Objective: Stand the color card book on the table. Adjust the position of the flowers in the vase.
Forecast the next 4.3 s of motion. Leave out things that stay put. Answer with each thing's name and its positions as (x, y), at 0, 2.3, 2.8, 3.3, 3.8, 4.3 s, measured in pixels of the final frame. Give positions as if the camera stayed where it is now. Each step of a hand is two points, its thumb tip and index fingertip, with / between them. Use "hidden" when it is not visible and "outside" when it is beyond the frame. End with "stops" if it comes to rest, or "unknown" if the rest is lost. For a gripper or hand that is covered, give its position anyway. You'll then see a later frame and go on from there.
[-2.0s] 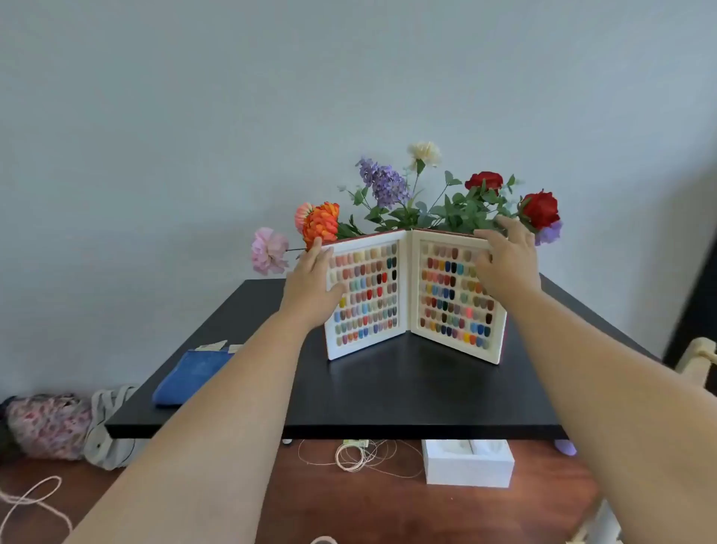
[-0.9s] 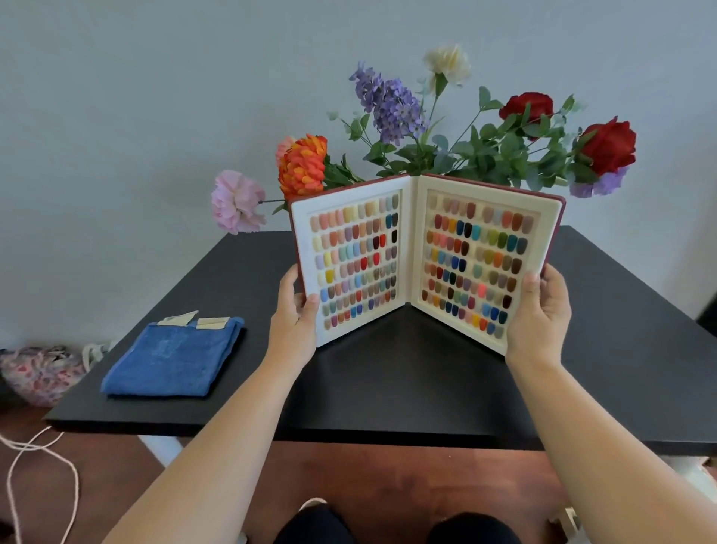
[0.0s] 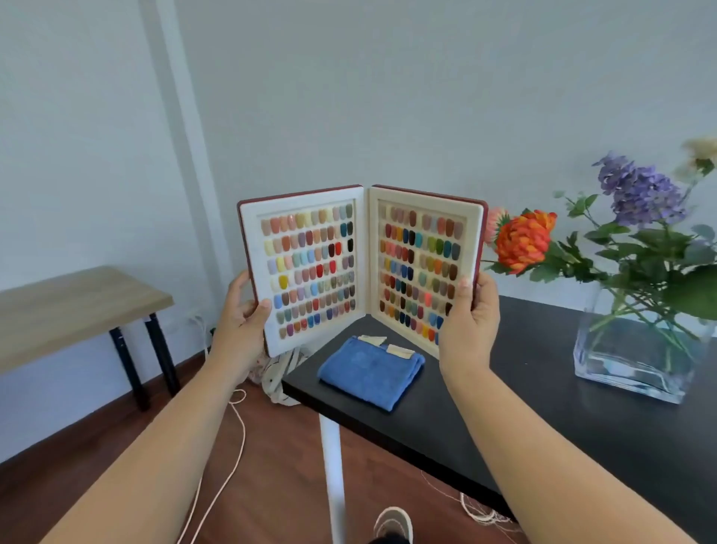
nail color card book: (366, 264) (445, 243) (447, 244) (447, 237) (461, 242) (461, 242)
left hand: (268, 299)/(255, 267) (397, 266)/(393, 248) (396, 267)/(393, 253) (406, 277)/(392, 261) (488, 310)/(485, 298) (551, 290)/(536, 270)

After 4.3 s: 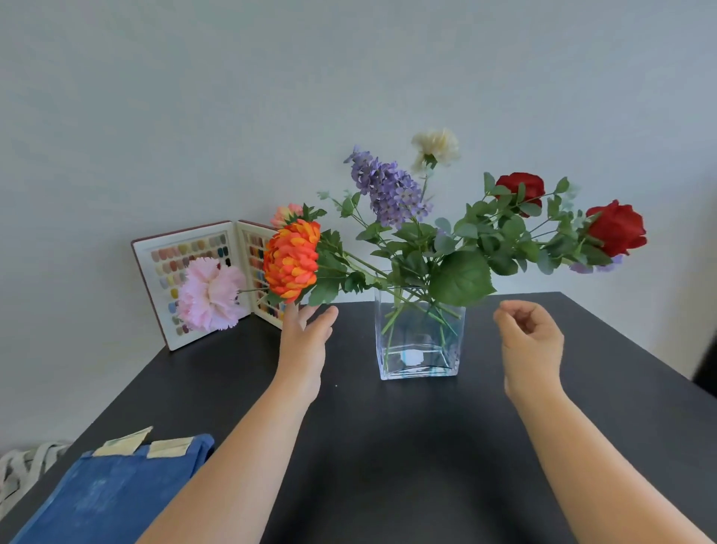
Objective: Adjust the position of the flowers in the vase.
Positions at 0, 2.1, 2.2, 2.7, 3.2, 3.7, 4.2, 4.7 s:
pink carnation: (211, 294) (329, 110) (325, 114) (282, 147) (239, 216) (246, 224) stops
purple carnation: (597, 264) (597, 264) (597, 264) (597, 264) (597, 264) (611, 218) (564, 93) (464, 47)
orange chrysanthemum: (292, 259) (370, 201) (369, 201) (354, 214) (320, 241) (335, 237) (360, 212) (372, 199)
coral pink chrysanthemum: (287, 215) (292, 199) (295, 200) (285, 200) (283, 212) stops
red rose: (615, 228) (513, 139) (507, 148) (517, 160) (562, 173) stops
left hand: (336, 310)/(319, 287) (353, 184)/(379, 198) (349, 182)/(375, 191) (324, 205)/(337, 198) (277, 232)/(301, 226) (345, 262)/(290, 244) (364, 246)/(339, 204) (369, 231)/(358, 202)
right hand: (500, 313)/(501, 307) (472, 197)/(463, 194) (466, 204)/(459, 200) (476, 216)/(467, 210) (531, 274)/(520, 271) (543, 237)/(544, 233) (527, 140)/(525, 136) (451, 106)/(453, 113)

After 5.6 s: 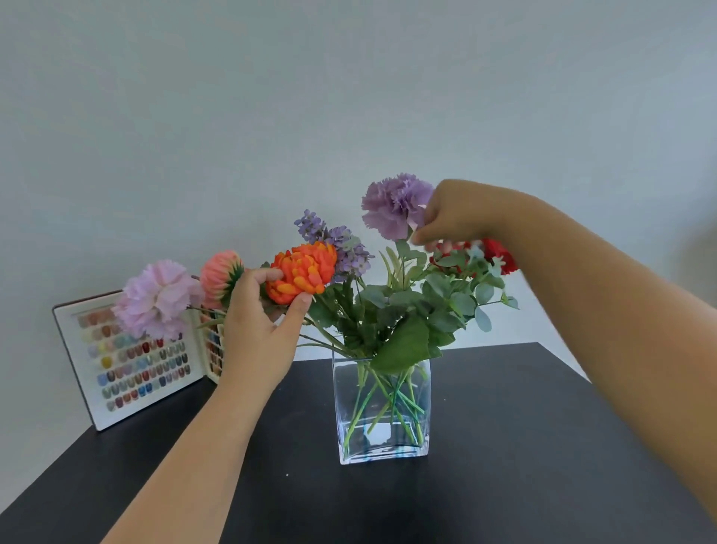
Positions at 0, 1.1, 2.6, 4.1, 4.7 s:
pink carnation: (157, 299) (157, 299) (157, 299) (280, 168) (338, 169)
purple carnation: (397, 205) (417, 209) stops
orange chrysanthemum: (301, 271) (353, 253) (284, 264) (357, 246) (379, 242)
left hand: (305, 294)/(281, 272) (327, 293)/(319, 248) (354, 321)/(348, 307) (368, 293)/(357, 271) (375, 287)/(373, 276)
right hand: (417, 236)/(427, 246) (409, 267)/(408, 200) (384, 266)/(379, 255) (424, 310)/(416, 288) (414, 311)/(418, 300)

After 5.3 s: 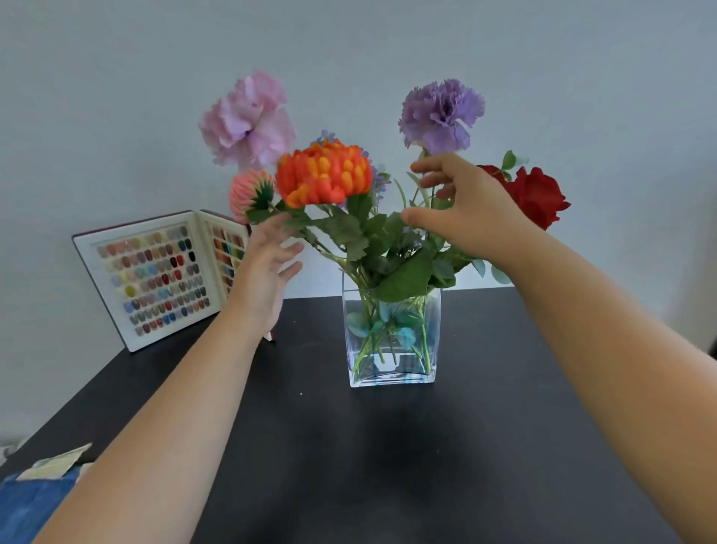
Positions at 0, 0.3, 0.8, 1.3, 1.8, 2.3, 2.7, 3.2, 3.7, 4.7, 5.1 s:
pink carnation: (248, 121) (198, 197) (182, 205) (290, 121) (338, 106) (461, 58) outside outside outside (436, 71) (414, 56)
orange chrysanthemum: (324, 174) (251, 217) (264, 220) (367, 173) (389, 184) (412, 171) stops
coral pink chrysanthemum: (252, 195) (252, 195) (231, 160) (345, 93) (399, 88) (370, 100) (362, 101) (290, 95) (315, 55) (334, 117) (310, 143)
left hand: (291, 254)/(289, 217) (309, 282)/(319, 288) (283, 243)/(304, 230) (343, 182)/(360, 175) (340, 175)/(395, 191) (385, 229)/(391, 189) (392, 225)/(374, 203) (350, 211)/(344, 199) (350, 194)/(347, 178) (379, 249)/(377, 216) (407, 266)/(368, 222)
right hand: (402, 211)/(410, 168) (412, 229)/(411, 205) (407, 224)/(401, 208) (344, 207)/(351, 140) (358, 150)/(371, 158) (453, 118)/(447, 147) (460, 53)/(455, 53) outside outside (427, 153)/(420, 151) (505, 145)/(490, 123)

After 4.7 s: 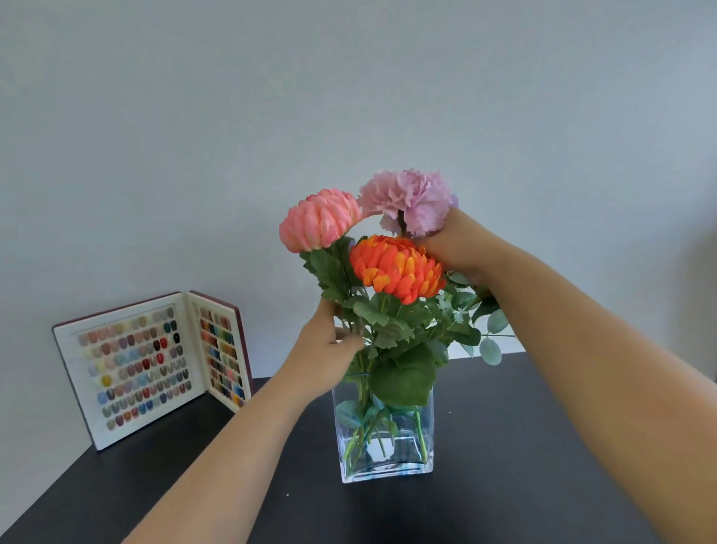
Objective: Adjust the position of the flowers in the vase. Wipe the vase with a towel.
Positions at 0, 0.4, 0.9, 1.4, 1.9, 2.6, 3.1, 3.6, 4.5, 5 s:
pink carnation: (407, 201) (269, 272) stops
orange chrysanthemum: (395, 268) (395, 268) (355, 256) (347, 258) (316, 295) (269, 316) (246, 314) stops
coral pink chrysanthemum: (319, 220) (297, 240) (298, 220) (283, 228) (228, 294) (186, 335) (217, 297) stops
red rose: (504, 288) (504, 288) (485, 272) (424, 247) (463, 248) (502, 262) stops
left hand: (366, 335)/(363, 302) (395, 351)/(354, 306) (356, 338)/(359, 320) (367, 338)/(366, 340) (337, 362)/(327, 381) (324, 370)/(323, 369) (322, 359)/(324, 356) (318, 388)/(331, 382) outside outside
right hand: (407, 245)/(400, 241) (476, 238)/(461, 219) (477, 267)/(481, 250) (409, 257)/(413, 238) (458, 251)/(470, 205) (517, 316)/(537, 286) (504, 320)/(487, 320) (504, 345)/(479, 349) (345, 467)/(319, 482) outside

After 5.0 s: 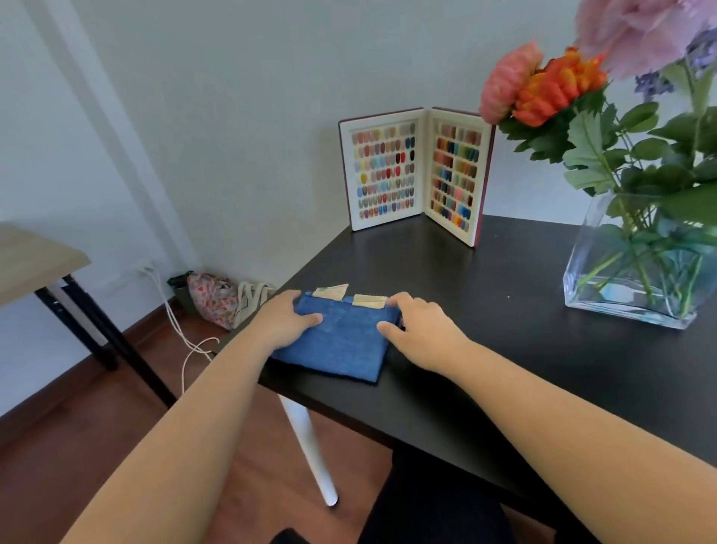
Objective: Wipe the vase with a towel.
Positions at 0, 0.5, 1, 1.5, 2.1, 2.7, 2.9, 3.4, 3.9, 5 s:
blue towel: (339, 337) (414, 320) (615, 323) (621, 349) (632, 352) (713, 319) (666, 290) (639, 266) (647, 272) (657, 284)
left hand: (318, 316)/(309, 303) (395, 280)/(389, 264) (563, 299)/(593, 284) (553, 332)/(613, 335) (568, 327)/(628, 320) (599, 298)/(654, 280) (601, 205)/(574, 206) (670, 199)/(651, 200) (669, 196)/(653, 195) (673, 198)/(631, 200)
right hand: (381, 322)/(386, 303) (458, 312)/(469, 280) outside/(710, 305) (675, 383)/(681, 349) (652, 401)/(671, 309) outside (711, 277)/outside (612, 287)/(610, 265) (628, 281)/(605, 260) (621, 308)/(592, 284)

